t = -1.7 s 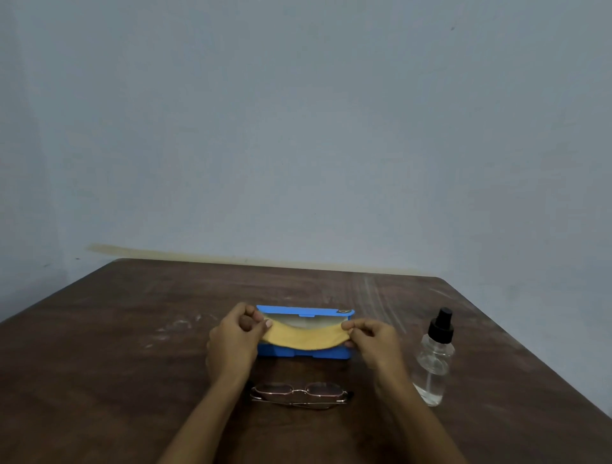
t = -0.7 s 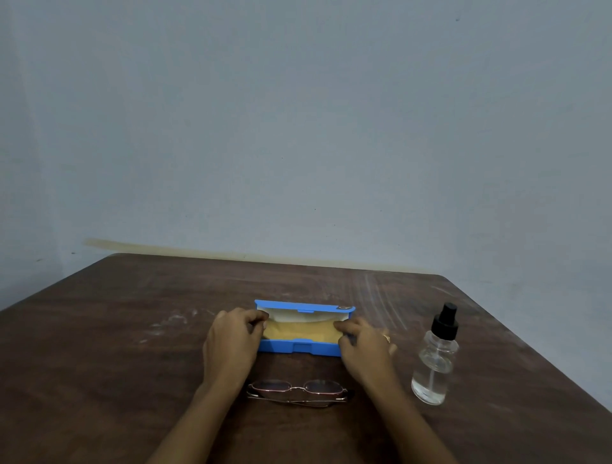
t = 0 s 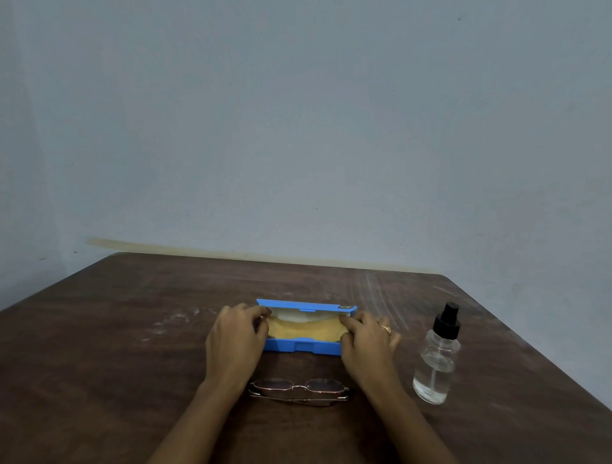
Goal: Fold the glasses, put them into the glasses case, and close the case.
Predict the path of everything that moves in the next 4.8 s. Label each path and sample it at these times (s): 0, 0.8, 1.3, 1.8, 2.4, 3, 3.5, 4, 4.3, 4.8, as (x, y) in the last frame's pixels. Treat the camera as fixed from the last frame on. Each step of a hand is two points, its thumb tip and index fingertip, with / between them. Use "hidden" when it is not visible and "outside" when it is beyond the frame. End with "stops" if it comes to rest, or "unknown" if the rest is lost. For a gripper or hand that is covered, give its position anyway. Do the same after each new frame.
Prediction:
round metal-framed glasses: (300, 389) (300, 389) (300, 389) (300, 389) (300, 383) (301, 378) (312, 359) (317, 350) (330, 354) (332, 355)
left hand: (265, 311)/(269, 300) (266, 320)/(269, 324) (266, 319)/(263, 314) (244, 330)/(242, 338) (242, 377)/(242, 387) (253, 378)/(254, 386) (267, 369)/(270, 373) (270, 366)/(269, 382) (283, 386)/(284, 387) (284, 387)/(287, 393)
right hand: (348, 325)/(340, 308) (344, 333)/(324, 321) (348, 329)/(329, 313) (352, 342)/(342, 330) (356, 388)/(354, 385) (350, 381)/(346, 380) (348, 370)/(353, 359) (328, 364)/(324, 367) (338, 362)/(336, 371) (340, 358)/(334, 362)

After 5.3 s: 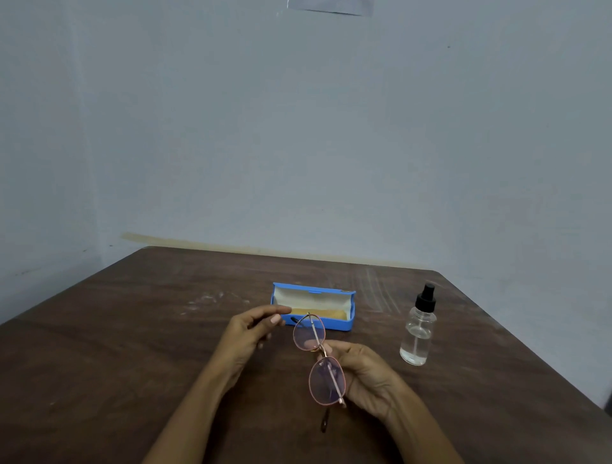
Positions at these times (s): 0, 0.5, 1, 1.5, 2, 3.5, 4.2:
round metal-framed glasses: (319, 354) (326, 364) (325, 369) (320, 338) (311, 324) (309, 303) (306, 302)
left hand: (279, 318)/(290, 306) (292, 330)/(303, 323) (290, 339)/(299, 331) (278, 328)/(280, 326) (270, 323)/(273, 320) (274, 299)/(276, 292) (272, 297)/(274, 290)
right hand: (319, 355)/(304, 349) (321, 370)/(311, 365) (322, 371)/(313, 367) (337, 341)/(333, 334) (350, 333)/(346, 324) (341, 309)/(341, 305) (337, 305)/(336, 301)

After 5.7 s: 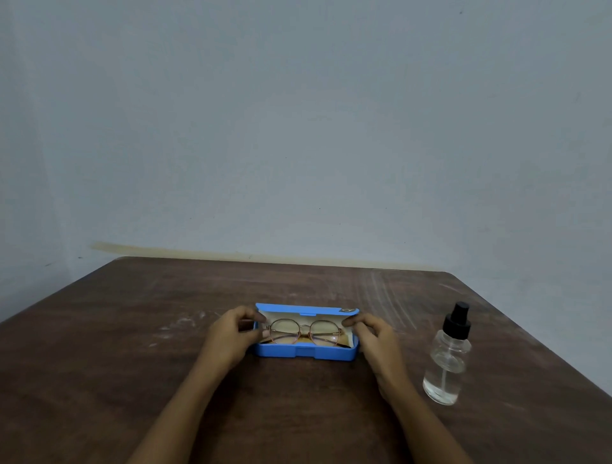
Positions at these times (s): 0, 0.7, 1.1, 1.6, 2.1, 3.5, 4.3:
blue glasses case: (306, 334) (306, 335) (307, 337) (305, 338) (305, 338) (319, 366) (326, 383)
left hand: (267, 329)/(266, 316) (264, 300)/(266, 297) (273, 308)/(261, 308) (280, 319)/(266, 302) (280, 321)/(272, 303) (279, 355)/(250, 328) (281, 360)/(259, 322)
right hand: (352, 323)/(341, 325) (356, 305)/(341, 305) (336, 326)/(343, 322) (336, 333)/(321, 319) (336, 333)/(322, 318) (378, 367)/(377, 335) (381, 382)/(378, 358)

